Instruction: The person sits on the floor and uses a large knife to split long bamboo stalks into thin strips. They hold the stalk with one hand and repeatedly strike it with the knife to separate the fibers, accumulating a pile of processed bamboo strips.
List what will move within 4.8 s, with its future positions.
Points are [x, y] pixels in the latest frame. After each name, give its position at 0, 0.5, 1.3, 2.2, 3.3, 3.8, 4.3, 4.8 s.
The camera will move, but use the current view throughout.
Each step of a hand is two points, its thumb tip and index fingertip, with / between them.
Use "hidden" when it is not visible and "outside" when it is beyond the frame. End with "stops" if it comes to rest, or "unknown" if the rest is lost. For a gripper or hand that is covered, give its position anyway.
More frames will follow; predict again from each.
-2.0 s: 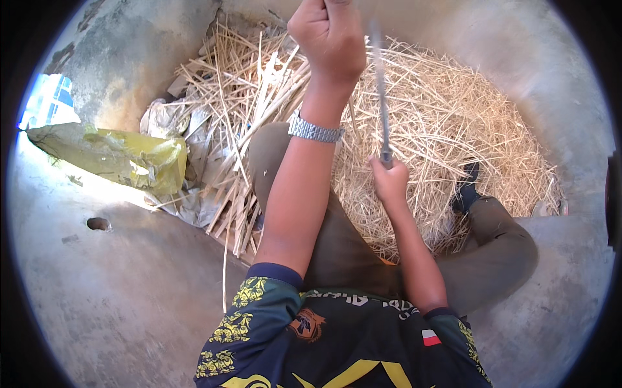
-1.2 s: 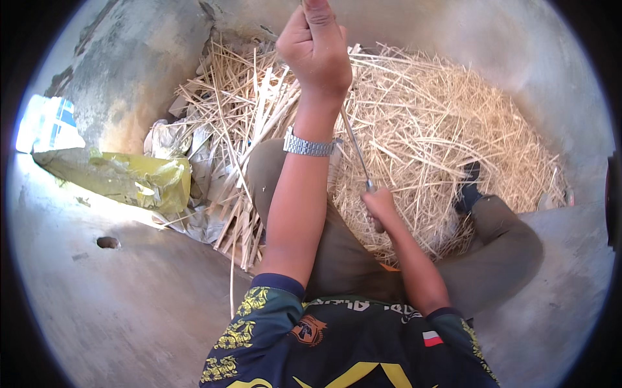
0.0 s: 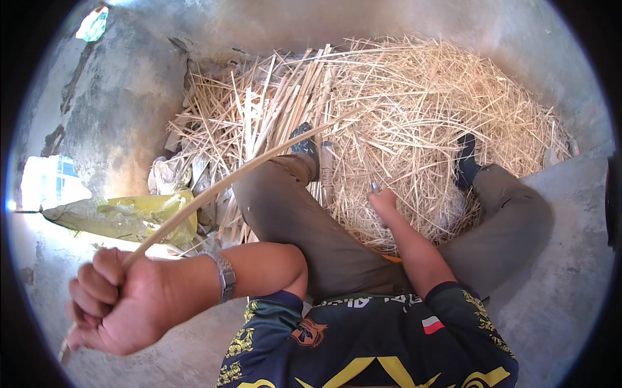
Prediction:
large knife: [371, 177] [375, 177] [376, 176] [375, 174] [375, 175] [375, 175] [375, 175] [370, 162]
long bamboo strip: [224, 184] [225, 127] [245, 130] [271, 128] [422, 177] [413, 153] [349, 131] [274, 113]
left hand: [68, 338]/[92, 317] [107, 103]/[168, 104] [148, 76]/[200, 87] [198, 50]/[233, 63] [501, 220]/[495, 212] [506, 179]/[491, 171] [264, 5]/[300, 22] [198, 41]/[231, 55]

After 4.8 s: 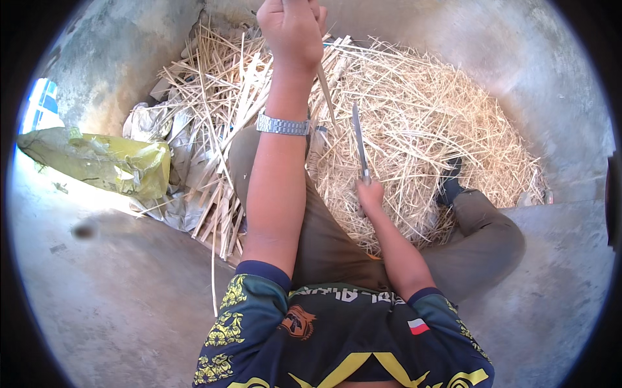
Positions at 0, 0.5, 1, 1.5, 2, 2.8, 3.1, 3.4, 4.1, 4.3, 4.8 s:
large knife: [363, 157] [347, 156] [345, 153] [347, 154] [338, 157] [350, 138] [341, 158] [347, 134] [350, 149] [355, 143] [355, 147]
long bamboo strip: [322, 78] [312, 64] [314, 59] [299, 57] [290, 64] [283, 64] [291, 72] [284, 66] [298, 56] [287, 58] [299, 58]
left hand: outside/[303, 4] outside/[279, 2] outside outside/[263, 9] outside/[246, 16] outside/[237, 21] outside/[251, 16] outside/[242, 21] outside/[263, 17] outside/[244, 22] outside/[257, 16]
right hand: [359, 180]/[362, 189] [345, 182]/[348, 190] [344, 181]/[347, 187] [346, 181]/[349, 185] [344, 181]/[347, 184] [351, 170]/[355, 172] [346, 185]/[349, 186] [350, 168]/[353, 168] [350, 177]/[352, 181] [357, 173]/[358, 179] [354, 177]/[358, 184]

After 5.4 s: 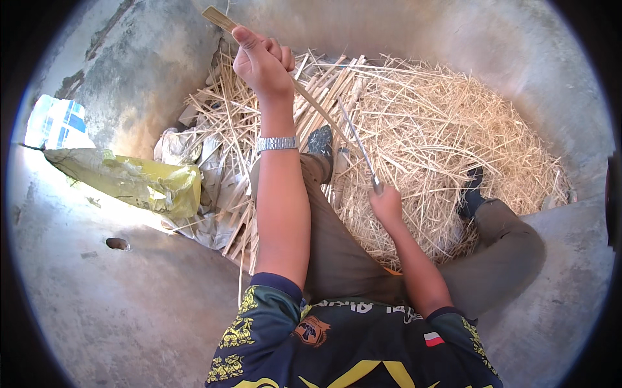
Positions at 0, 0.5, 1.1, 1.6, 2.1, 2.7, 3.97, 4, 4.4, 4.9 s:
large knife: [367, 160] [369, 177] [367, 179] [364, 173] [367, 181] [372, 181] [376, 192] [376, 191] [386, 158] [374, 185]
long bamboo strip: [301, 90] [301, 98] [307, 97] [319, 107] [332, 118] [351, 111] [311, 105] [309, 104] [310, 115] [310, 128]
left hand: [232, 33]/[262, 56] [229, 38]/[261, 59] [242, 29]/[272, 53] [264, 22]/[292, 46] [270, 37]/[301, 66] [299, 32]/[324, 60] [235, 48]/[269, 64] [236, 48]/[270, 64] [246, 42]/[271, 58] [247, 47]/[277, 63]
right hand: [372, 192]/[376, 193] [377, 203]/[380, 206] [374, 206]/[378, 208] [366, 200]/[371, 207] [369, 203]/[372, 206] [369, 202]/[371, 205] [371, 217]/[374, 219] [371, 217]/[374, 219] [380, 185]/[384, 192] [378, 209]/[384, 216]

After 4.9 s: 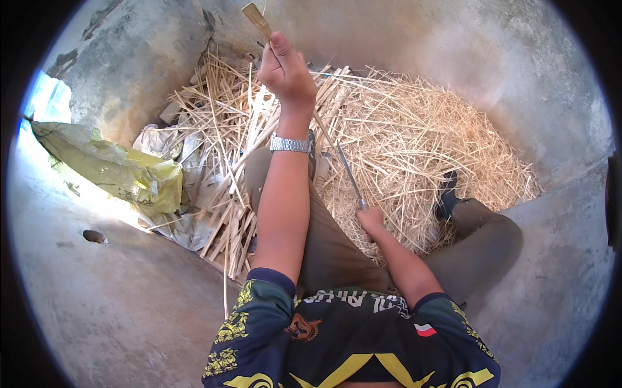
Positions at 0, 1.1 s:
long bamboo strip: [317, 117] [315, 91]
left hand: [272, 36]/[293, 56] [247, 32]/[271, 62]
right hand: [359, 210]/[364, 216] [353, 199]/[357, 204]

